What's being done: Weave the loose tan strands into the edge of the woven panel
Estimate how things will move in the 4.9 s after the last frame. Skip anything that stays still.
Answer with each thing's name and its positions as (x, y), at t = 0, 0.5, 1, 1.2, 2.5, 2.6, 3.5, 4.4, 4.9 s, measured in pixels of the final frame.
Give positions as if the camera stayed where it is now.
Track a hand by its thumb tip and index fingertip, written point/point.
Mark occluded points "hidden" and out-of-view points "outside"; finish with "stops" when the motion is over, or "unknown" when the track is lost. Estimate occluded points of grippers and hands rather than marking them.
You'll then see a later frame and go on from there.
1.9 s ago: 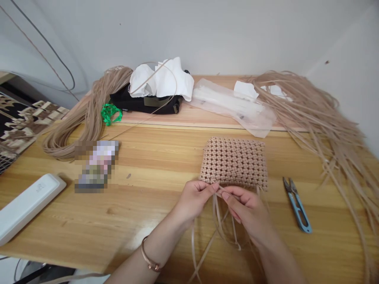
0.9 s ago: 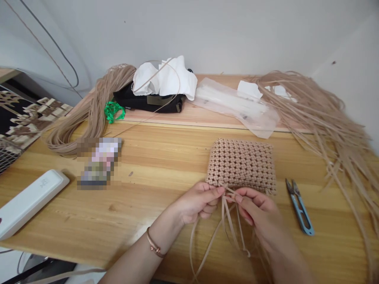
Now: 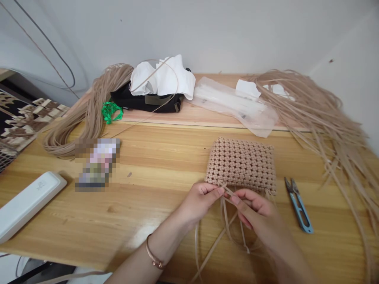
left hand: (228, 187)/(230, 197) (225, 189)/(229, 199) (225, 189)/(229, 199) (226, 188)/(229, 199) (225, 195)/(228, 201) (225, 194)/(227, 201) stops
right hand: (231, 195)/(229, 201) (231, 195)/(228, 201) (233, 196)/(229, 200) (232, 196)/(228, 198) (235, 193)/(232, 196) (235, 193)/(232, 197) (242, 205)/(237, 204) (243, 198)/(234, 195) (228, 198)/(222, 205)

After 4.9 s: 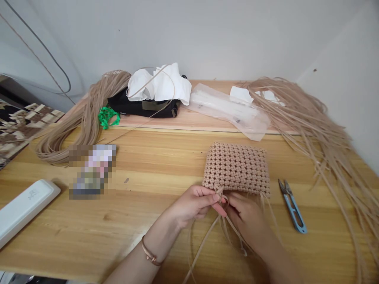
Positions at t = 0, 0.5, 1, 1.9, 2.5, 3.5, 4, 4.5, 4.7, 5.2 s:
left hand: (222, 195)/(225, 203) (221, 194)/(224, 202) (220, 194)/(223, 204) (220, 194)/(224, 204) (220, 194)/(224, 205) (220, 193)/(225, 202) (220, 195)/(222, 207) (221, 198)/(223, 208) (220, 197)/(222, 200) (220, 197)/(215, 198)
right hand: (225, 202)/(219, 209) (243, 208)/(230, 195) (230, 202)/(225, 199) (225, 206)/(219, 197) (217, 209)/(221, 198) (232, 203)/(222, 197) (225, 199)/(220, 196) (224, 196)/(218, 192) (223, 195)/(217, 189) (220, 197)/(218, 194)

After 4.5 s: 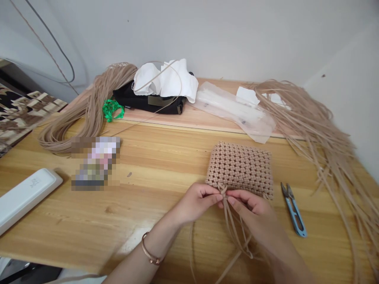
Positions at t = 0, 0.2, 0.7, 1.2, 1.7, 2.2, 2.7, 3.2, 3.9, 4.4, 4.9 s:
left hand: (225, 198)/(227, 208) (225, 196)/(226, 200) (225, 196)/(219, 197) (224, 196)/(218, 197) (224, 193)/(219, 195) (226, 193)/(222, 205) (225, 194)/(223, 203) (229, 193)/(221, 205) (226, 195)/(216, 212) stops
right hand: (228, 196)/(221, 191) (227, 195)/(221, 188) (224, 197)/(221, 194) (220, 196)/(218, 191) (220, 193)/(218, 191) (221, 192)/(219, 190) (221, 191)/(219, 193) (221, 194)/(216, 193) (225, 201)/(222, 199) (227, 196)/(223, 200) (229, 196)/(225, 197)

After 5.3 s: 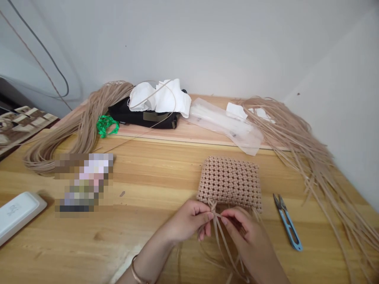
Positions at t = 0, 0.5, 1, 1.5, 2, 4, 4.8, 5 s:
left hand: (218, 214)/(210, 230) (218, 213)/(210, 229) (219, 213)/(211, 229) (218, 213)/(216, 229) (221, 215)/(216, 230) (219, 207)/(217, 218) (214, 202)/(214, 216) (214, 202)/(214, 214)
right hand: (224, 216)/(220, 219) (222, 218)/(217, 216) (223, 217)/(216, 215) (221, 222)/(219, 218) (210, 235)/(208, 239) unknown

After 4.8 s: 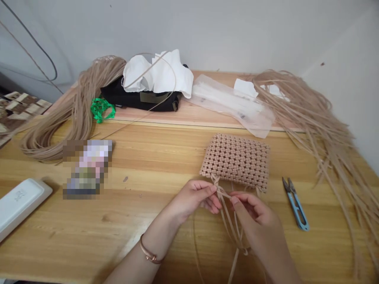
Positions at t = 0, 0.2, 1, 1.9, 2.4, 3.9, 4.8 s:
left hand: (221, 187)/(220, 200) (221, 187)/(220, 198) (222, 187)/(223, 197) (224, 188)/(223, 198) (225, 189)/(224, 198) (222, 193)/(227, 202) (217, 186)/(212, 192)
right hand: (233, 197)/(230, 198) (230, 197)/(229, 204) (228, 198)/(227, 205) (233, 201)/(231, 203) (233, 199)/(224, 192) (223, 199)/(219, 194) (214, 193)/(213, 197)

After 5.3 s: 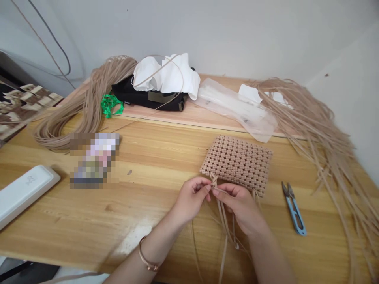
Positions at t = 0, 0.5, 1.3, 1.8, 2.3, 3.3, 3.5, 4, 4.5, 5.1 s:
left hand: (213, 185)/(212, 185) (213, 187)/(215, 185) (212, 189)/(216, 185) (214, 182)/(213, 192) (220, 192)/(215, 186) (219, 187)/(215, 185) (223, 191)/(215, 187) (217, 193)/(216, 189) (218, 194)/(216, 188) (223, 197)/(217, 185)
right hand: (211, 192)/(212, 191) (219, 190)/(215, 190) (216, 201)/(212, 193) (224, 233)/(215, 237) (218, 200)/(213, 193) (217, 193)/(211, 188) (219, 191)/(213, 189) (222, 190)/(218, 189) (222, 198)/(214, 186) (220, 195)/(208, 185)

